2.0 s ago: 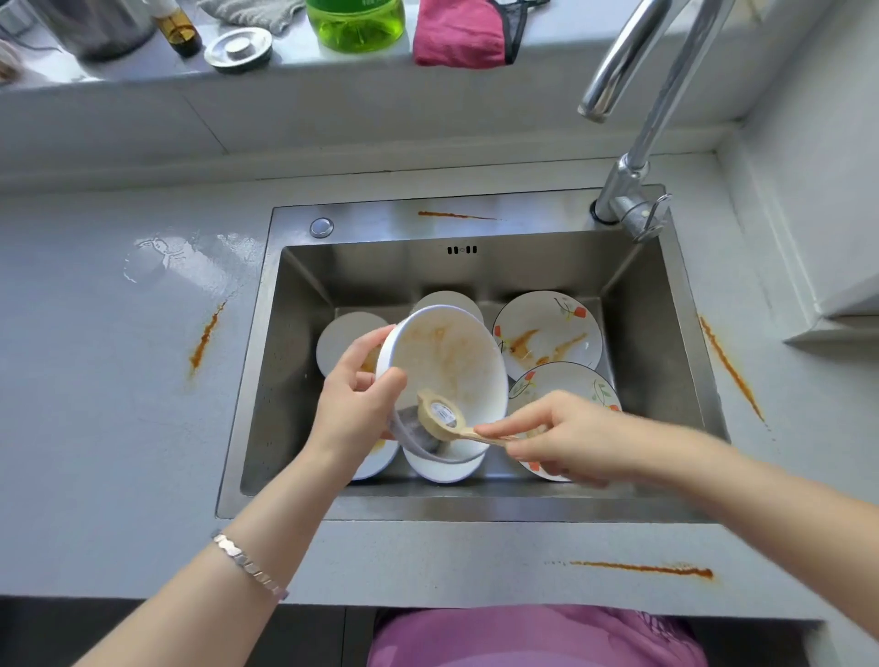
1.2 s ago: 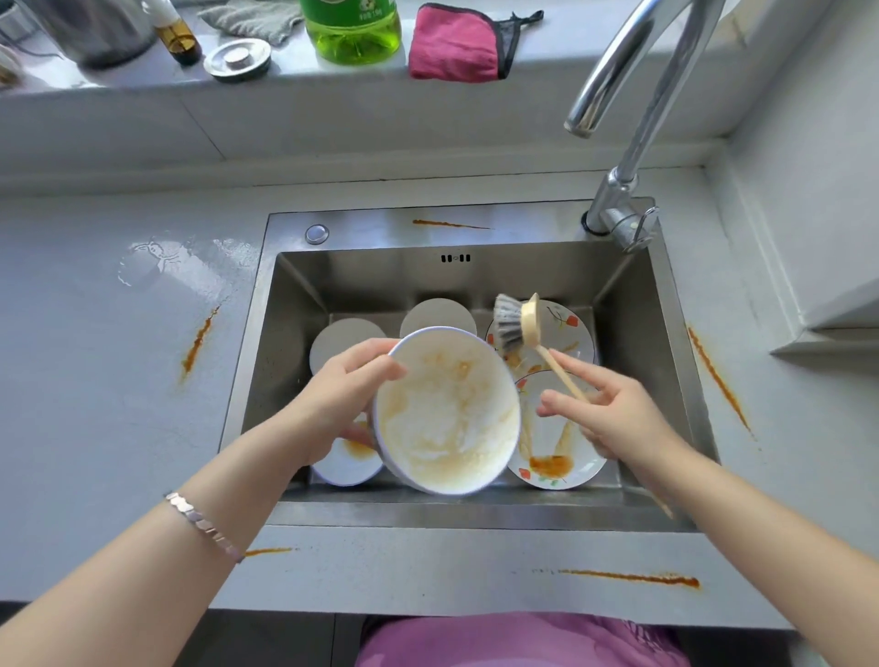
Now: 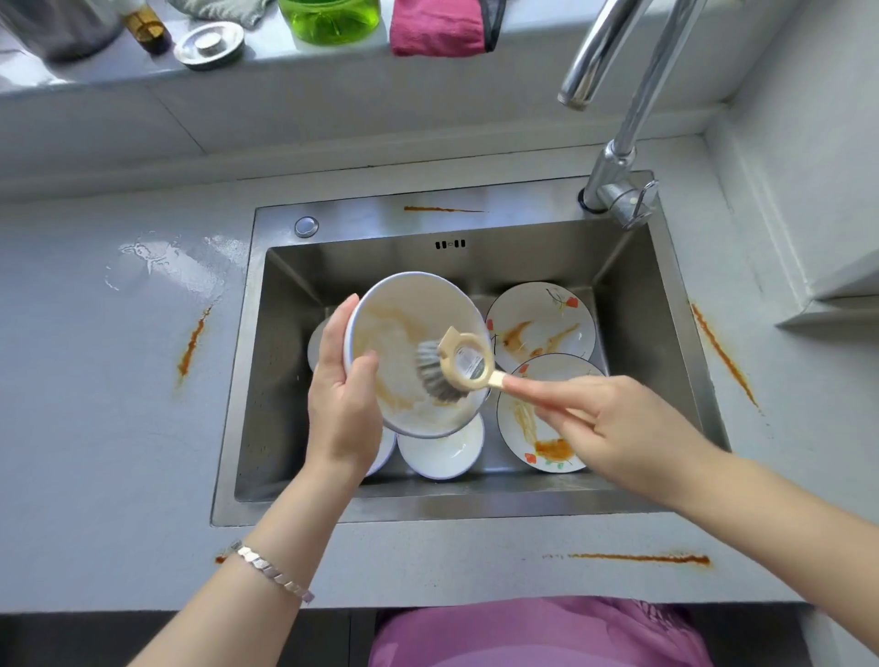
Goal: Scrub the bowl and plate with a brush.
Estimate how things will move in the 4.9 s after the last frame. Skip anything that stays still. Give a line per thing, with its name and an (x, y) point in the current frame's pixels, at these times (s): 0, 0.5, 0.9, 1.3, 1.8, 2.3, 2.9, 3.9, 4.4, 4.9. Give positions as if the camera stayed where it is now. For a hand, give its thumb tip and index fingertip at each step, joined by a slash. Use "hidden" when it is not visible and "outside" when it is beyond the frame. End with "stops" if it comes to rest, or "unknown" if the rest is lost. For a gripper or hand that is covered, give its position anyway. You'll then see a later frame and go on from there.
blue-rimmed white bowl: (416, 353) (432, 400) (438, 405) (433, 410) (445, 418) (444, 409) (464, 379) (472, 441) (471, 444) (435, 425)
long-handled beige dish brush: (511, 385) (513, 454) (491, 458) (485, 469) (514, 475) (520, 449) (491, 442) (512, 415) (535, 413) (522, 453)
left hand: (370, 355)/(362, 292) (390, 382)/(413, 315) (402, 382)/(414, 327) (400, 383)/(414, 336) (407, 377)/(427, 345) (412, 377)/(423, 343) (409, 343)/(420, 319) (419, 397)/(434, 375) (421, 408)/(443, 375) (402, 390)/(413, 353)
right hand: (532, 398)/(491, 369) (521, 451)/(485, 444) (492, 452)/(460, 443) (492, 468)/(455, 457) (523, 469)/(478, 456) (524, 443)/(492, 425) (477, 425)/(447, 396) (509, 404)/(466, 369) (537, 416)/(478, 392) (527, 448)/(483, 432)

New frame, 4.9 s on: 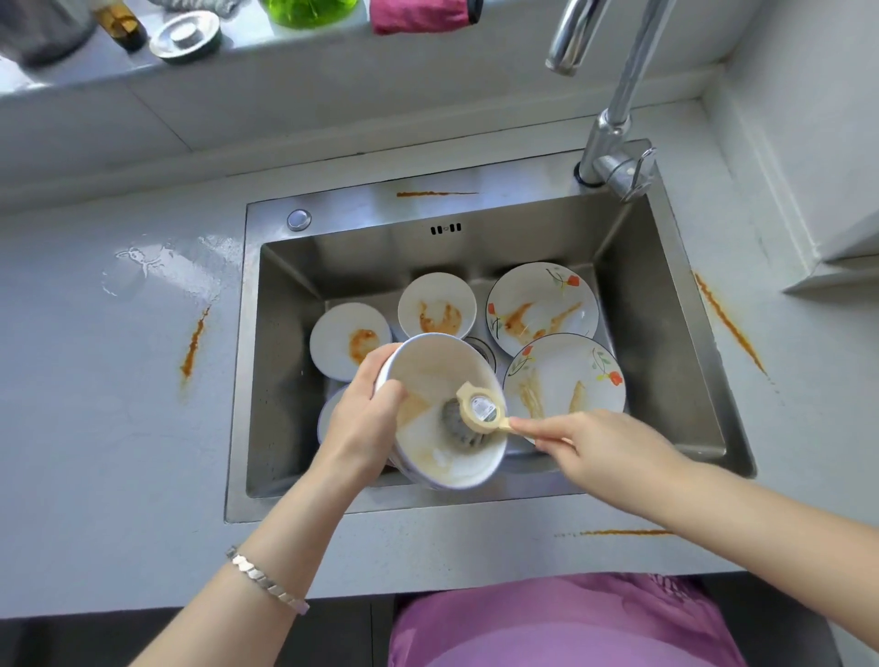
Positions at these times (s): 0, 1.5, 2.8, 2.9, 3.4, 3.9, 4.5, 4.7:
blue-rimmed white bowl: (439, 411) (472, 382) (422, 360) (413, 352) (407, 309) (393, 294) (396, 300) (399, 301)
long-handled beige dish brush: (529, 435) (553, 361) (506, 390) (501, 395) (495, 336) (489, 404) (492, 400) (516, 406)
left hand: (404, 379)/(413, 341) (481, 407)/(472, 388) (414, 337)/(423, 326) (403, 328)/(412, 319) (401, 298)/(408, 289) (392, 283)/(394, 274) (390, 303)/(392, 294) (390, 308)/(392, 296)
right hand: (533, 429)/(489, 416) (565, 374)/(536, 334) (521, 413)/(476, 367) (513, 412)/(471, 364) (501, 362)/(474, 311) (486, 423)/(460, 379) (495, 410)/(479, 363) (512, 406)/(498, 358)

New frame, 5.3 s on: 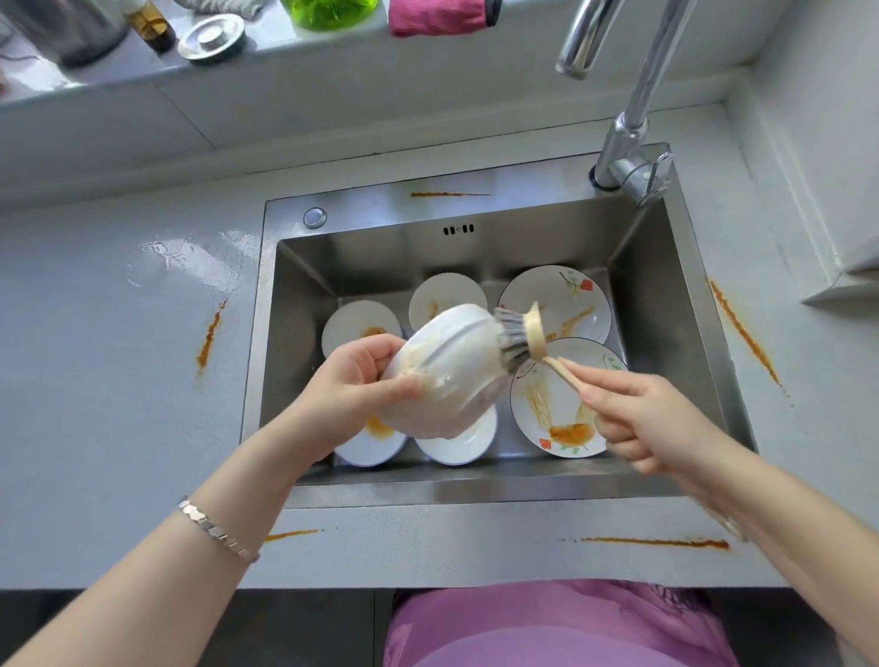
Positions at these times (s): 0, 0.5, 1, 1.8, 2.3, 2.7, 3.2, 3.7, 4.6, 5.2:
blue-rimmed white bowl: (446, 371) (432, 389) (427, 392) (438, 361) (445, 384) (437, 376) (420, 365) (458, 421) (458, 442) (458, 442)
white bowl with grey line pattern: (448, 298) (448, 298) (448, 298) (448, 298) (448, 298) (448, 298) (448, 298) (448, 298) (410, 231) (344, 111)
long-handled beige dish brush: (577, 385) (552, 379) (516, 380) (527, 352) (512, 363) (503, 382) (518, 417) (575, 394) (533, 338) (539, 301)
left hand: (430, 387)/(429, 369) (419, 397)/(425, 387) (425, 396)/(424, 386) (408, 343)/(415, 338) (423, 354)/(426, 352) (414, 349)/(415, 344) (405, 343)/(403, 338) (460, 428)/(457, 425) (438, 338)/(416, 337) (421, 349)/(416, 307)
right hand: (574, 385)/(548, 355) (552, 381)/(520, 348) (534, 388)/(501, 350) (522, 355)/(504, 316) (507, 365)/(489, 332) (506, 388)/(482, 351) (524, 421)/(500, 391) (578, 394)/(560, 373) (537, 342)/(517, 319) (508, 309)/(525, 268)

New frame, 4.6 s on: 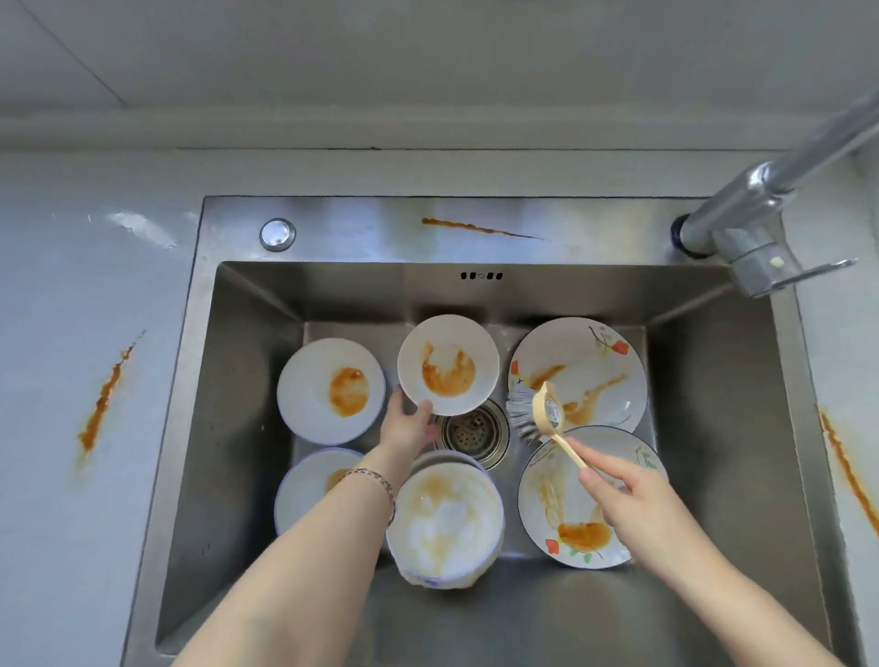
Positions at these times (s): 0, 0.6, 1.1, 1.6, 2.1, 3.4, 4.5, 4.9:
white bowl with grey line pattern: (448, 364) (482, 478) outside hidden hidden hidden outside outside
long-handled beige dish brush: (577, 459) (611, 440) outside outside outside (606, 655) outside outside
left hand: (433, 401)/(402, 388) (422, 466)/(421, 410) outside/(475, 523) outside/(461, 622) outside/(420, 627) outside/(424, 586) outside/(385, 552) outside/(458, 572)
right hand: (582, 464)/(557, 427) (564, 445)/(590, 378) (684, 587)/(661, 509) outside outside (605, 644)/(525, 597) outside/(684, 583) outside/(615, 562)

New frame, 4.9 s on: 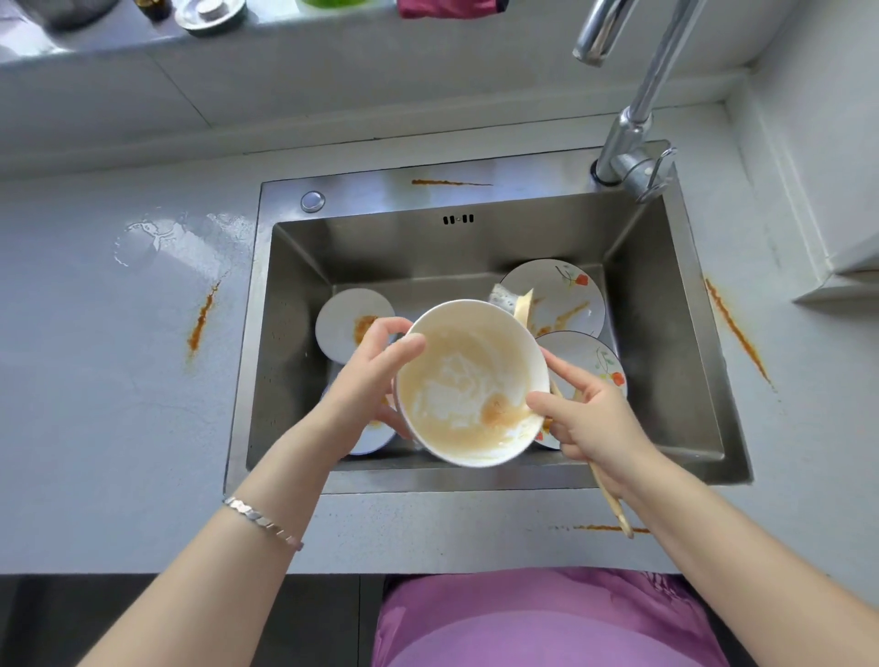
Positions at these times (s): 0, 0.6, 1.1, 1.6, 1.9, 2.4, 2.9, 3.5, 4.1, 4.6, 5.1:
white bowl with grey line pattern: (471, 382) (440, 333) (454, 384) (457, 389) (466, 416) (458, 389) (482, 371) (484, 359) (458, 384) (444, 377) (503, 394)
long-handled beige dish brush: (563, 407) (558, 340) (531, 428) (534, 439) (567, 395) (554, 416) (493, 400) (516, 439) (507, 452) (521, 420) (595, 421)
left hand: (433, 343)/(429, 329) (413, 348)/(376, 289) (412, 366)/(424, 312) (421, 366)/(437, 313) (439, 377)/(455, 341) (429, 361)/(439, 321) (441, 358)/(455, 317) (442, 339)/(450, 306) (417, 346)/(436, 326) (388, 354)/(401, 330) (449, 381)/(462, 348)
right hand: (526, 401)/(531, 338) (572, 338)/(540, 307) (540, 425)/(503, 423) (539, 439)/(505, 439) (568, 388)/(529, 380) (559, 416)/(518, 404) (494, 389)/(465, 356) (496, 411)/(465, 383) (508, 450)/(466, 435) (528, 421)/(495, 393) (560, 381)/(550, 345)

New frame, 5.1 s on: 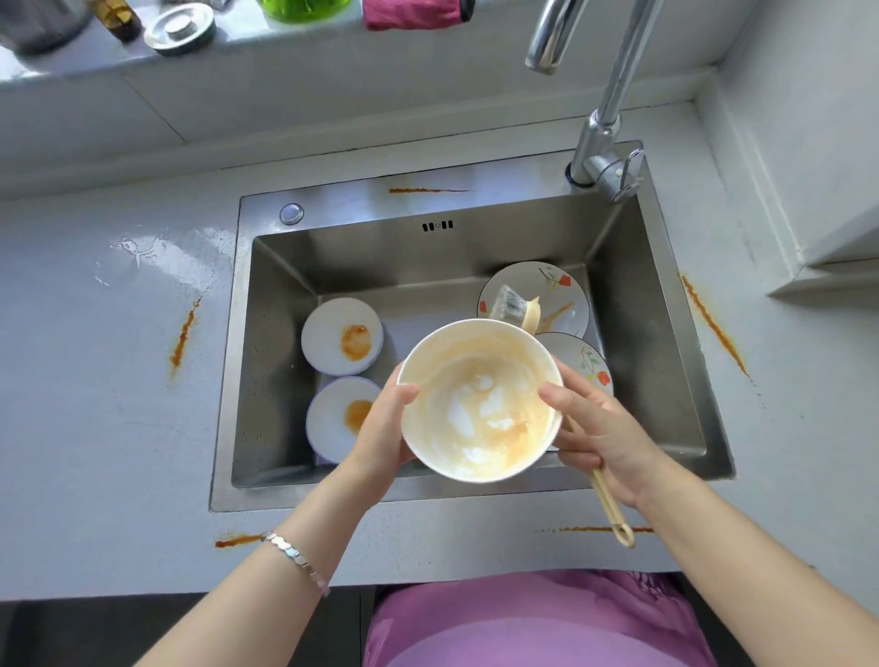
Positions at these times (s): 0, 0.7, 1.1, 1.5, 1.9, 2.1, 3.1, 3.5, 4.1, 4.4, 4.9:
white bowl with grey line pattern: (479, 400) (464, 385) (439, 380) (432, 391) (431, 388) (411, 364) (393, 322) (389, 323) (383, 289) (387, 287) (396, 312)
long-handled beige dish brush: (570, 424) (552, 364) (512, 400) (530, 377) (541, 359) (546, 363) (469, 359) (472, 361) (490, 385) (505, 412) (522, 409)
left hand: (424, 389)/(438, 355) (476, 394)/(472, 381) (451, 405)/(451, 381) (438, 416)/(438, 395) (426, 420)/(432, 396) (398, 408)/(401, 375) (386, 298)/(401, 292) (387, 305)/(397, 296) (374, 290)/(376, 281) (369, 293)/(375, 280) (372, 314)/(380, 301)
right hand: (533, 385)/(526, 349) (560, 380)/(531, 346) (524, 413)/(481, 386) (535, 385)/(497, 356) (542, 356)/(513, 327) (544, 358)/(517, 343) (480, 376)/(452, 327) (478, 378)/(455, 329) (487, 393)/(470, 347) (499, 408)/(487, 368) (511, 398)/(497, 365)

